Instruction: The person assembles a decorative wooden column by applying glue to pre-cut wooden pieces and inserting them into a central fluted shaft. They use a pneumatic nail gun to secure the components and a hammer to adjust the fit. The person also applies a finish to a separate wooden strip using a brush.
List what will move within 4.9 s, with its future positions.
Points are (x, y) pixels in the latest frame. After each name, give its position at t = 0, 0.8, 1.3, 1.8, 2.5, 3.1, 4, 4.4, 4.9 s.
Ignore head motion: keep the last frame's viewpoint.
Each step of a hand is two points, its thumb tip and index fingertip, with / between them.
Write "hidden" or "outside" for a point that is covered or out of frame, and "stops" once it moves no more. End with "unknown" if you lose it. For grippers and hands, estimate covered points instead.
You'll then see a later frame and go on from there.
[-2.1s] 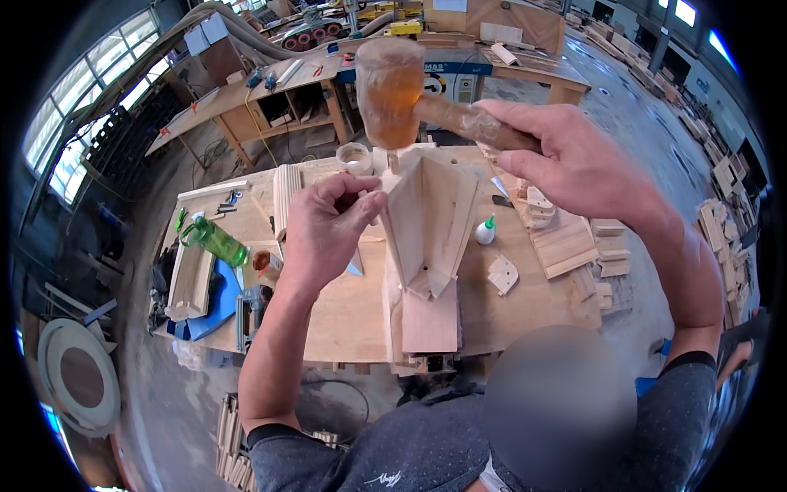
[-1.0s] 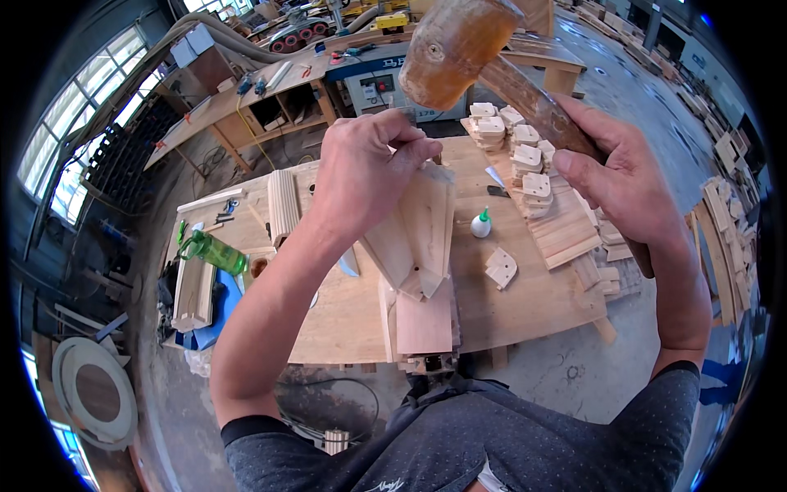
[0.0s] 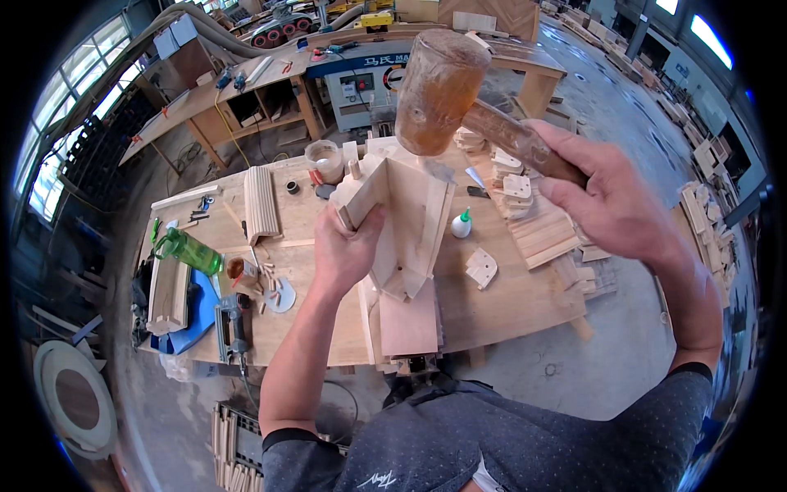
mallet with amber head: (473, 113) (403, 90) (515, 265) (519, 277) stops
fluted wooden column section: (400, 219) (397, 219) (396, 211) (385, 226) (405, 209) (399, 209) (411, 238) (423, 237) (424, 238)
wooden cap block with holes: (481, 268) (481, 268) (481, 268) (481, 268) (517, 179) (540, 157) (478, 140) (477, 143) (452, 159)
small wooden dowel: hidden (425, 159) (388, 153) (311, 169) (409, 150) (386, 152) hidden hidden hidden
left hand: (381, 210)/(374, 200) (380, 214)/(376, 200) (366, 206)/(346, 187) (339, 228)/(317, 182) (411, 240)/(366, 196) (444, 248)/(374, 186) (457, 236)/(381, 180) (461, 240)/(386, 179) (453, 235)/(386, 179)
right hand: (564, 166)/(539, 105) (507, 134)/(489, 73) (522, 297)/(520, 285) (488, 288)/(496, 262) (539, 169)/(520, 147) (555, 146)/(521, 114) (472, 122)/(468, 118) (472, 122)/(468, 114) (452, 129)/(459, 120)

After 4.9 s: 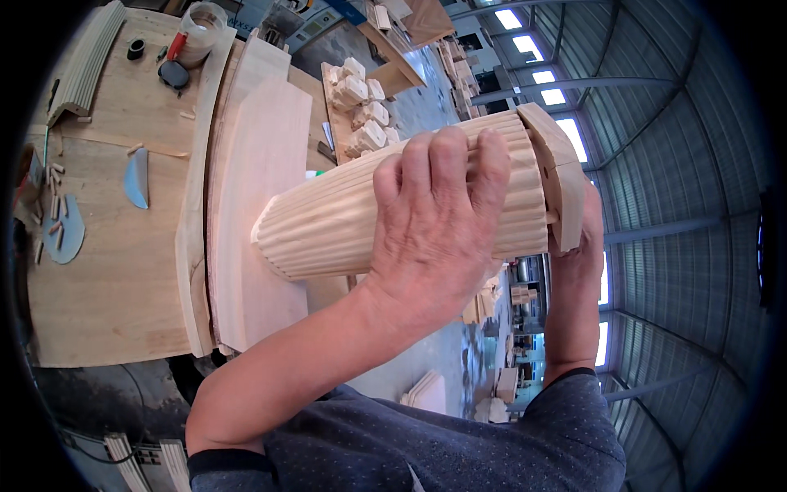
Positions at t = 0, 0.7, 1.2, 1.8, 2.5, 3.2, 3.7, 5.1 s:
fluted wooden column section: (403, 207) (408, 205) (416, 196) (415, 199) (406, 198) (397, 197) (430, 195) (404, 191)
wooden cap block with holes: (556, 176) (559, 180) (550, 179) (539, 184) (546, 164) (549, 192) (547, 189) (552, 165)
left hand: (480, 228)/(492, 136) (480, 236)/(504, 139) (477, 244)/(490, 136) (472, 239)/(483, 146) (467, 251)/(487, 146) (472, 213)/(487, 147) (426, 255)/(422, 126) unknown
right hand: (549, 144)/(532, 130) (539, 169)/(529, 145) (564, 113)/(513, 86) (555, 131)/(510, 95) (579, 25)/(509, 9) (629, 95)/(617, 66) (602, 91)/(527, 21) (246, 429)/(234, 412)

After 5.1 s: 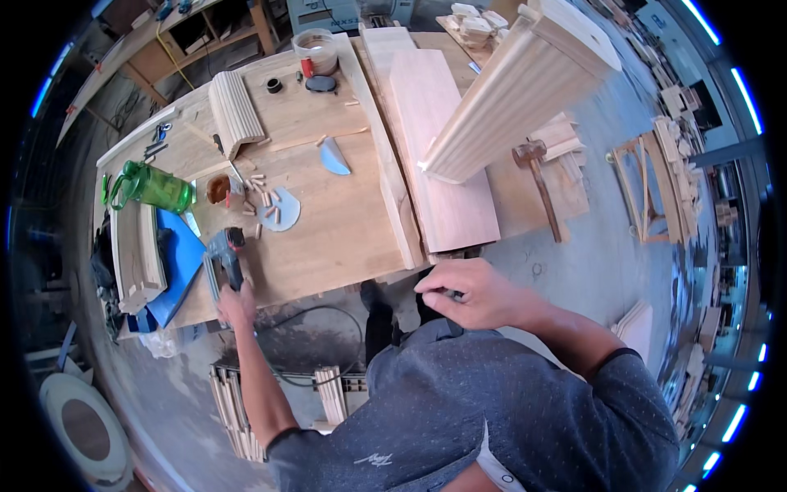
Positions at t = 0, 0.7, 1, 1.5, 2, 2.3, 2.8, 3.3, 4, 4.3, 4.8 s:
fluted wooden column section: (516, 96) (516, 96) (516, 96) (496, 110) (487, 112) (482, 118) (490, 116) (479, 117) (475, 110) (471, 115) (471, 116)
wooden cap block with holes: (575, 31) (575, 31) (575, 31) (563, 38) (551, 34) (542, 34) (551, 38) (548, 37) (552, 33) (546, 37) (541, 35)
gray pneumatic nail gun: (225, 261) (638, 213) hidden (726, 103) (714, 76) (699, 57) (704, 68) (700, 80) (683, 63) stops
left hand: (247, 282)/(234, 290) (526, 315)/(526, 246) (563, 30)/outside (572, 84)/(562, 19) (558, 80)/(560, 33) (554, 80)/(556, 35) (566, 80)/(565, 33) (550, 85)/(552, 31) (563, 78)/(559, 22) (557, 82)/(551, 22) (552, 83)/(553, 29)
right hand: (429, 297)/(422, 285) (570, 336)/(549, 308) unknown

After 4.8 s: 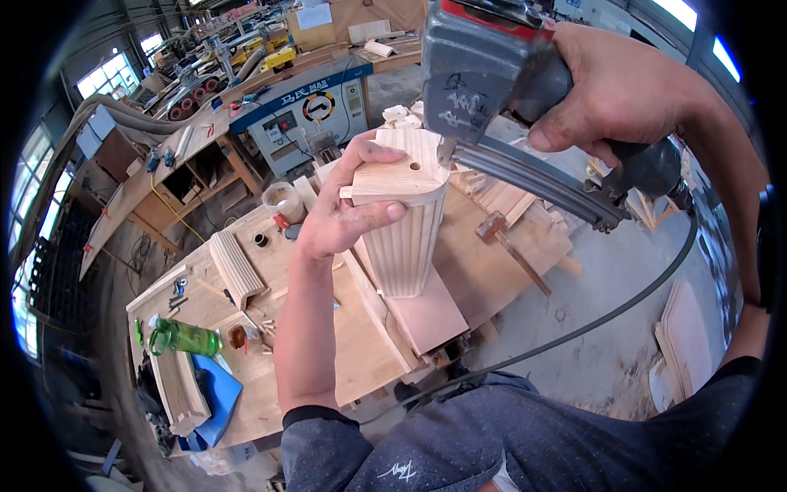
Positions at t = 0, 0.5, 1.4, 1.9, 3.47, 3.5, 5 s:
fluted wooden column section: (401, 239) (402, 242) (406, 236) (427, 203) (427, 203) (427, 203) (419, 278)
wooden cap block with holes: (397, 166) (386, 183) (390, 177) (422, 137) (422, 137) (422, 137) (459, 350)
gray pneumatic nail gun: (516, 105) (494, 112) (463, 103) (502, 217) (240, 386) stops
left hand: (404, 220)/(397, 161) (403, 219)/(388, 148) (409, 215)/(394, 139) (302, 332)/(288, 328) (268, 418)/(266, 414) (276, 420)/(276, 417) (410, 286)/(374, 260)
right hand: (543, 153)/(532, 112) (493, 158)/(484, 113) (514, 147)/(544, 143) (466, 327)/(460, 284) (448, 316)/(443, 310) (450, 312)/(445, 307) (435, 261)/(428, 253)

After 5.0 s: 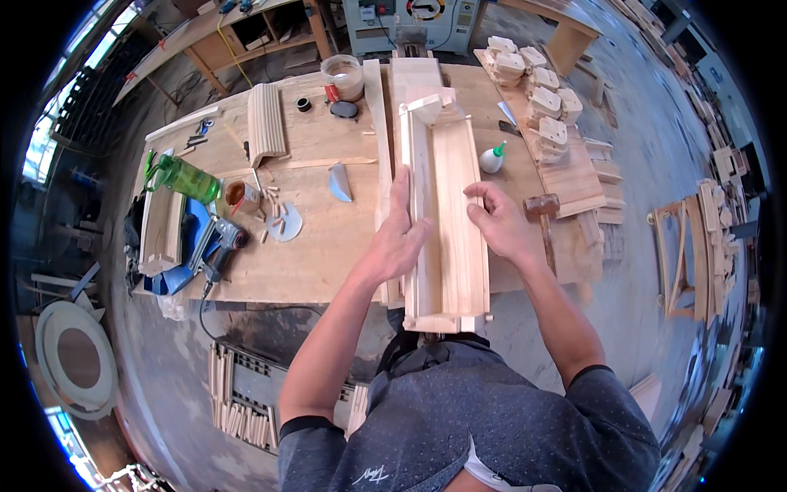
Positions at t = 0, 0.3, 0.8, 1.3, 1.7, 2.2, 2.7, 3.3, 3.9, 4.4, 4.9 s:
fluted wooden column section: (443, 215) (435, 202) (435, 201) (440, 192) stops
wooden cap block with holes: (443, 323) (437, 291) (436, 293) (451, 282) (446, 290) stops
left hand: (428, 220)/(404, 173) (419, 205)/(395, 172) (423, 230)/(412, 208) (431, 218)/(413, 198) (421, 218)/(405, 209) (417, 217)/(401, 205) (365, 250)/(376, 249) (381, 380)/(390, 383) (399, 415)/(394, 417) (386, 408)/(391, 409) (380, 399)/(385, 399)
right hand: (469, 207)/(466, 194) (460, 197)/(469, 173) (460, 218)/(465, 196) (455, 210)/(460, 203) (457, 219)/(457, 194) (460, 211)/(468, 183) (507, 197)/(510, 176) (414, 362)/(403, 363) (415, 393)/(409, 391) (381, 386)/(383, 382) (327, 368)/(328, 359)

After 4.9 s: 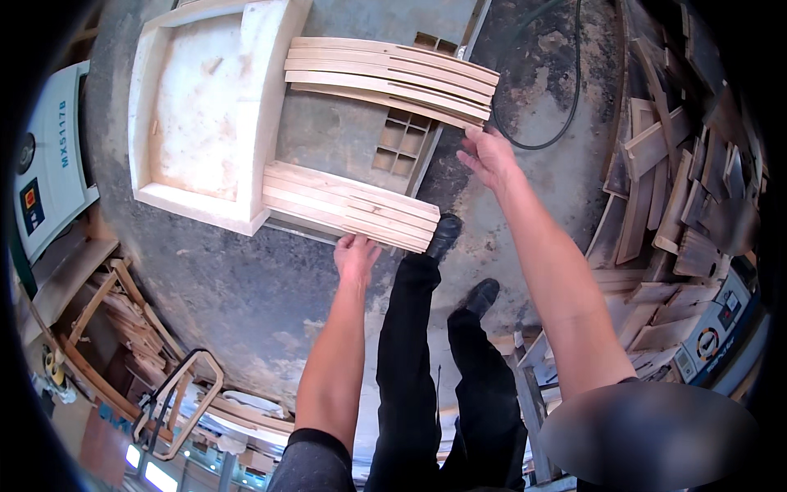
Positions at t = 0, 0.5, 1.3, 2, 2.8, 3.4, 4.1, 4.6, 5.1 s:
narrow curved wooden strip: (334, 234) (350, 243) hidden hidden hidden hidden hidden hidden hidden
narrow curved wooden strip: (389, 101) (394, 145) hidden (610, 486) outside hidden hidden hidden hidden
left hand: (365, 230)/(359, 233) (370, 245)/(368, 244) unknown
right hand: (466, 128)/(475, 123) (467, 199)/(469, 196) unknown

